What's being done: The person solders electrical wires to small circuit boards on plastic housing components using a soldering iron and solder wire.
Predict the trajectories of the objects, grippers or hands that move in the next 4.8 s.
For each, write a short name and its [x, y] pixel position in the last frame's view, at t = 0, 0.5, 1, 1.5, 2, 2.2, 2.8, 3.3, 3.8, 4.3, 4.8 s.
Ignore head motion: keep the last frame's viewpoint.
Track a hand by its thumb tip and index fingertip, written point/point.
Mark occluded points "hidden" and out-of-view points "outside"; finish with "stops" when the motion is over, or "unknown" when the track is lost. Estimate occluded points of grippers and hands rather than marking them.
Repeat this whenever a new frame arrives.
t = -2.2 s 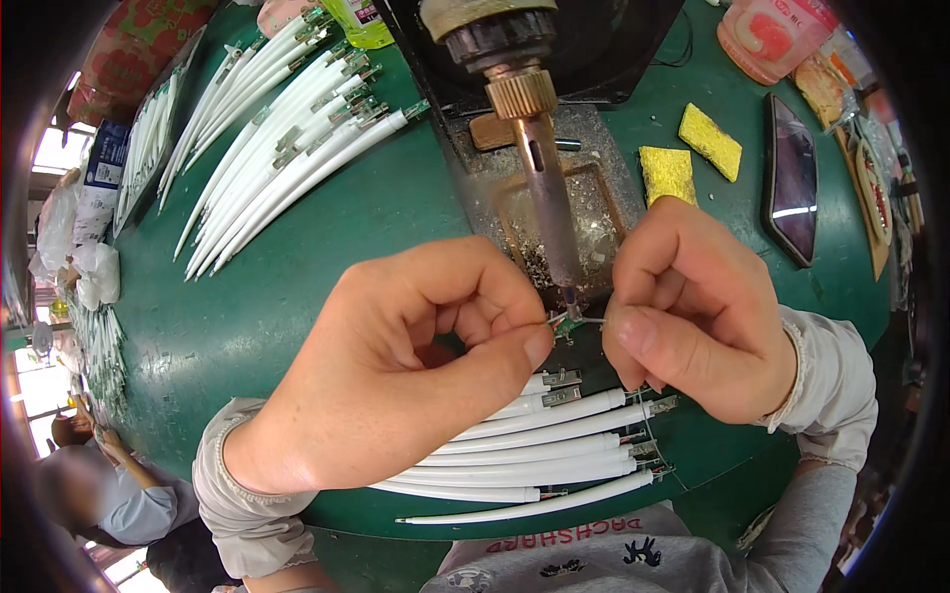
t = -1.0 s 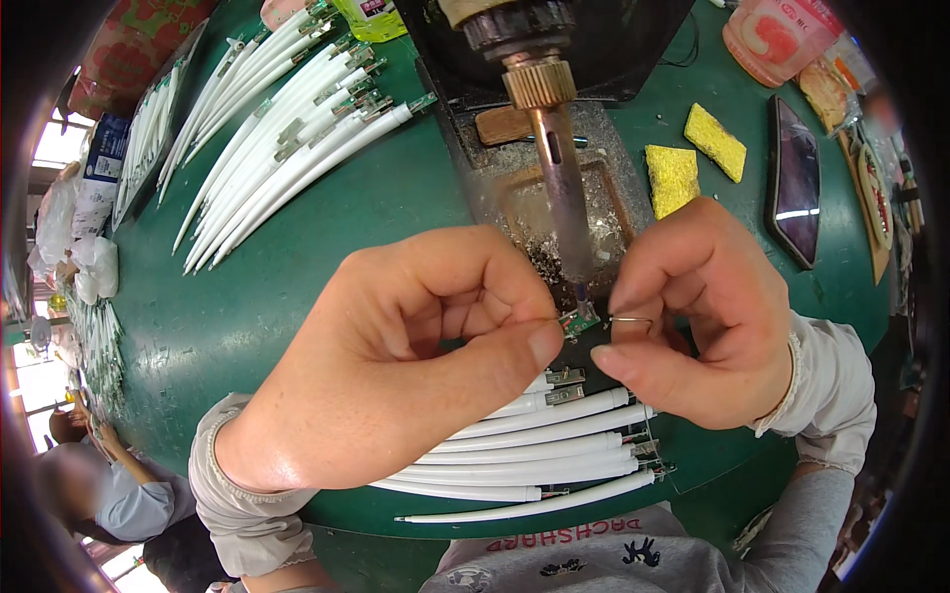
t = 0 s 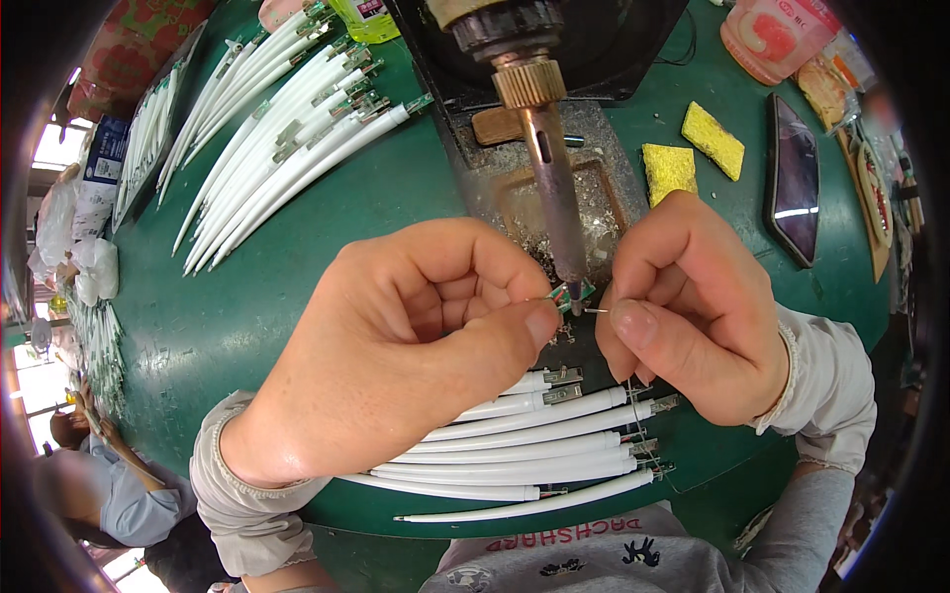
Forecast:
white plastic housing with circuit board: [460, 338] [458, 339] [461, 364] [489, 384] [422, 384] stops
white plastic housing with circuit board: hidden hidden hidden hidden hidden [342, 167] [450, 371] [463, 386] [454, 372] [456, 347] [452, 347]
thin solder wire: [629, 378] [620, 376] [635, 371] [634, 373] [631, 380] [637, 379] [621, 398] [613, 398] [610, 389] [622, 382] [623, 380]
left hand: [537, 314]/[536, 289] [540, 317]/[529, 297] [529, 366]/[514, 332] [540, 390]/[550, 361] [348, 157]/[346, 117] [366, 169]/[353, 129] [516, 372]/[507, 343] [536, 397]/[536, 372] [538, 373]/[527, 350] [551, 334]/[523, 322] [542, 335]/[510, 327]
right hand: [630, 323]/[632, 285] [621, 322]/[630, 278] [634, 286]/[635, 264] [625, 291]/[630, 269] [609, 305]/[619, 287] [617, 309]/[625, 287] [607, 367]/[597, 312] [605, 373]/[609, 347] [612, 349]/[606, 297] [616, 334]/[629, 300] [610, 344]/[612, 290]

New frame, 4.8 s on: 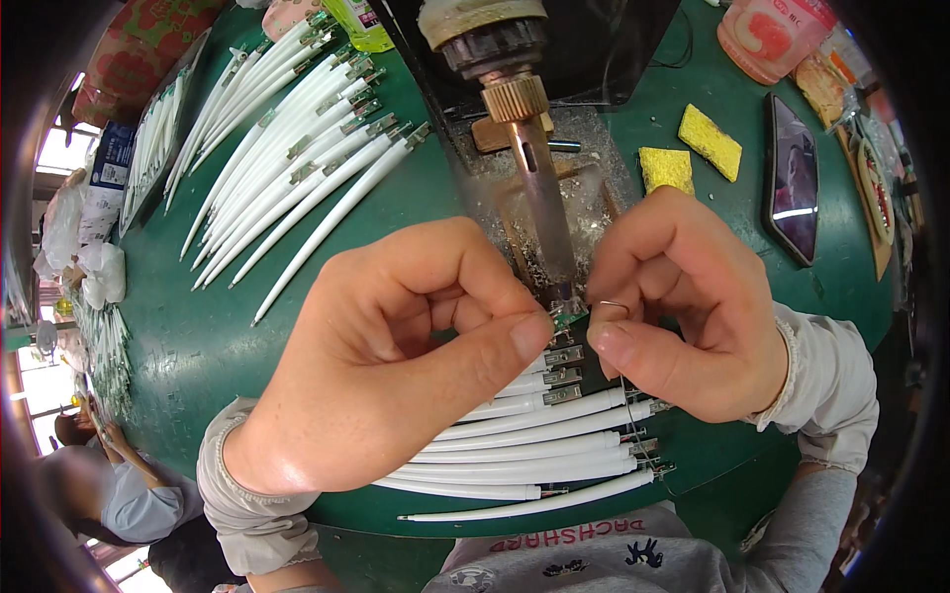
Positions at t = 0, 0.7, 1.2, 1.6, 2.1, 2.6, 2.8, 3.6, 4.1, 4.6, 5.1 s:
white plastic housing with circuit board: [453, 348] [467, 344] [453, 337] [458, 338] [471, 363] [461, 380] [460, 381] [455, 424] hidden hidden hidden
white plastic housing with circuit board: [331, 221] [331, 221] [331, 221] [331, 221] [331, 221] [331, 221] [331, 221] [321, 228] [471, 385] stops
thin solder wire: [620, 380] [616, 378] [605, 379] [602, 383] [620, 387] [624, 390] [624, 390] [645, 420] [621, 390] [635, 413] [652, 429]
left hand: [539, 336]/[508, 328] [539, 350]/[532, 309] [541, 315]/[524, 288] [542, 320]/[524, 292] [538, 369]/[528, 324] [531, 392]/[528, 347] [531, 392]/[528, 356] [382, 186]/[368, 165] [490, 379]/[490, 345] [527, 390]/[528, 355] [527, 393]/[522, 356]
right hand: [607, 345]/[609, 292] [608, 333]/[605, 273] [616, 320]/[613, 284] [613, 323]/[615, 282] [607, 332]/[606, 285] [609, 348]/[598, 308] [604, 356]/[601, 316] [607, 395]/[611, 367] [611, 354]/[590, 319] [614, 361]/[607, 328] [633, 376]/[603, 356]

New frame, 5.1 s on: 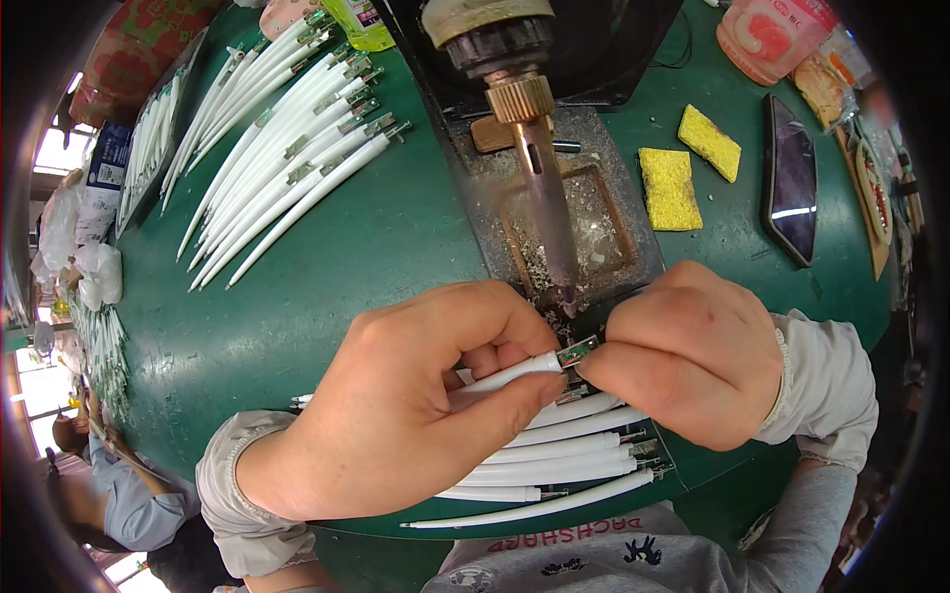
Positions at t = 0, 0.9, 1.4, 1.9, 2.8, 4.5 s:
white plastic housing with circuit board: [475, 387] [487, 375] [516, 378] [538, 373] [485, 388] [441, 525]
thin solder wire: [653, 430] [661, 433] hidden hidden hidden [693, 417]
left hand: [527, 395]/[523, 357] [529, 387]/[530, 360] [529, 389]/[527, 363] [510, 377]/[513, 356] [532, 384]/[524, 361] [515, 536]/[483, 432]
right hand: [633, 377]/[604, 357] [630, 374]/[601, 340] [594, 380]/[576, 346] [579, 387]/[589, 364] [594, 361]/[584, 341] [630, 381]/[652, 371]

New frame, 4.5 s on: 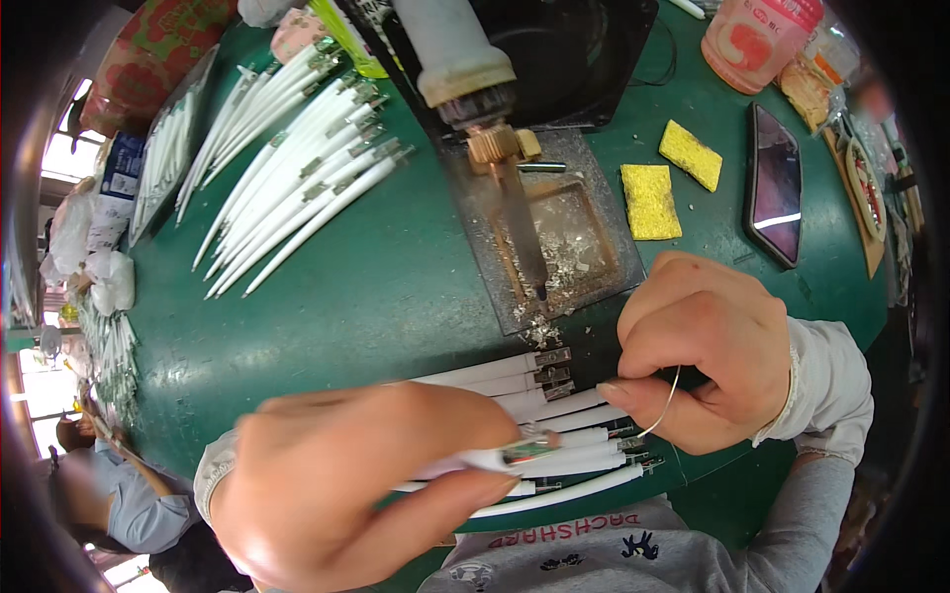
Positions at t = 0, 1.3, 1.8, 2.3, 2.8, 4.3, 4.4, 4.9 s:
white plastic housing with circuit board: [438, 466] [341, 349] [235, 426] [474, 398] [483, 391] [453, 340] stops
thin solder wire: [668, 400] [685, 416] [653, 455] [667, 421] hidden [622, 357] [621, 351] [630, 345]
left hand: [506, 501]/[477, 403] [79, 256]/[123, 194] [81, 345]/[143, 224] [537, 396]/[537, 371] [536, 390]/[539, 366] [524, 326]/[521, 301] [524, 323]/[518, 301] [545, 329]/[517, 315]
right hand: [611, 370]/[627, 357] [613, 426]/[615, 422] [594, 467]/[596, 441] [617, 379]/[611, 368] [630, 391]/[595, 361] [619, 346]/[622, 303] [624, 339]/[627, 303] [628, 314]/[637, 285]

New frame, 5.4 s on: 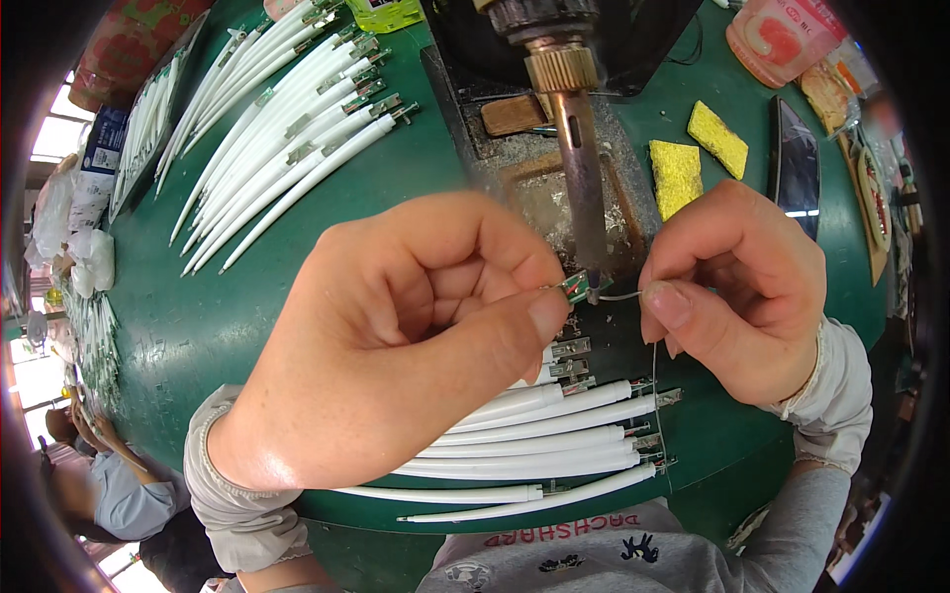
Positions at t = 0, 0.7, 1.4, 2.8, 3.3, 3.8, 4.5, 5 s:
white plastic housing with circuit board: [468, 334] [454, 346] [463, 400] hidden hidden hidden hidden hidden
white plastic housing with circuit board: hidden hidden hidden [505, 369] [530, 386] [470, 390] [451, 349] [447, 345]
thin solder wire: [655, 344] [683, 347] [678, 351] [624, 386] [614, 401] [617, 403] [630, 376] [633, 370]
left hand: [560, 301]/[540, 285] [529, 345]/[516, 320] [538, 396]/[561, 370] [479, 392]/[477, 364] [513, 401]/[495, 410] [541, 399]/[544, 372] [520, 344]/[513, 327] [538, 339]/[518, 315]
right hand: [658, 309]/[665, 272] [671, 244]/[669, 249] [648, 256]/[650, 257] [608, 378]/[600, 321] [611, 387]/[607, 350] [611, 379]/[606, 348] [634, 330]/[643, 293] [648, 316]/[659, 282]

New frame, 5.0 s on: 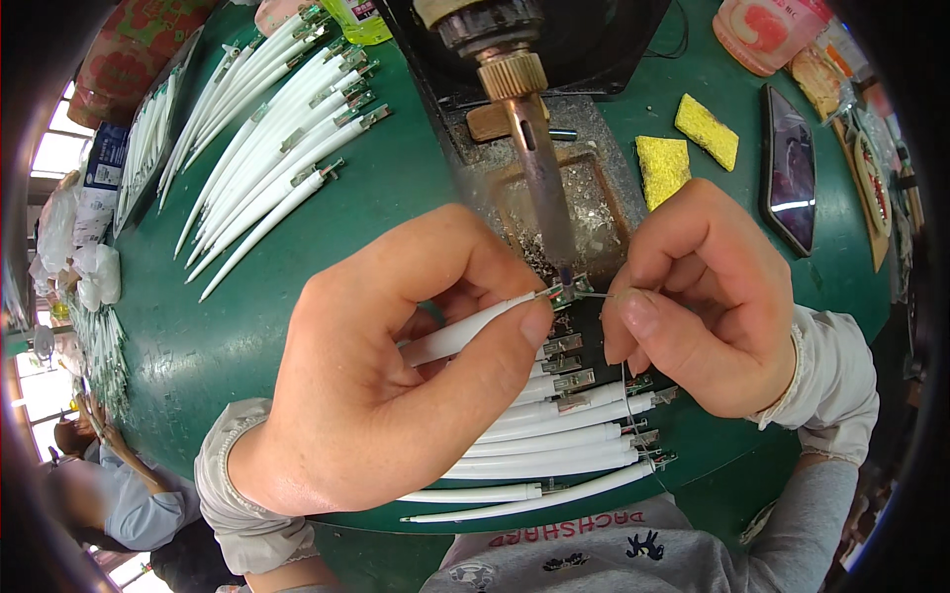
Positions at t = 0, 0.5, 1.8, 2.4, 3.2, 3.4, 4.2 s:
white plastic housing with circuit board: [438, 344] [430, 347] [438, 339] [438, 340] [505, 381] [525, 392] hidden
white plastic housing with circuit board: [258, 231] [258, 231] [258, 231] [258, 231] [258, 231] [258, 231] [361, 268]
thin solder wire: [623, 365] [624, 367] [619, 361] [613, 358] [655, 370] [673, 367] [642, 364]
left hand: [526, 336]/[506, 313] [518, 341]/[498, 326] [522, 323]/[495, 301] [530, 334]/[500, 300] [528, 380]/[534, 353] [532, 397]/[550, 364] [421, 258]/[418, 235]
right hand: [637, 311]/[648, 277] [640, 319]/[655, 278] [636, 306]/[646, 267] [632, 309]/[643, 264] [646, 288]/[653, 262] [646, 277]/[652, 257] [614, 333]/[624, 293]

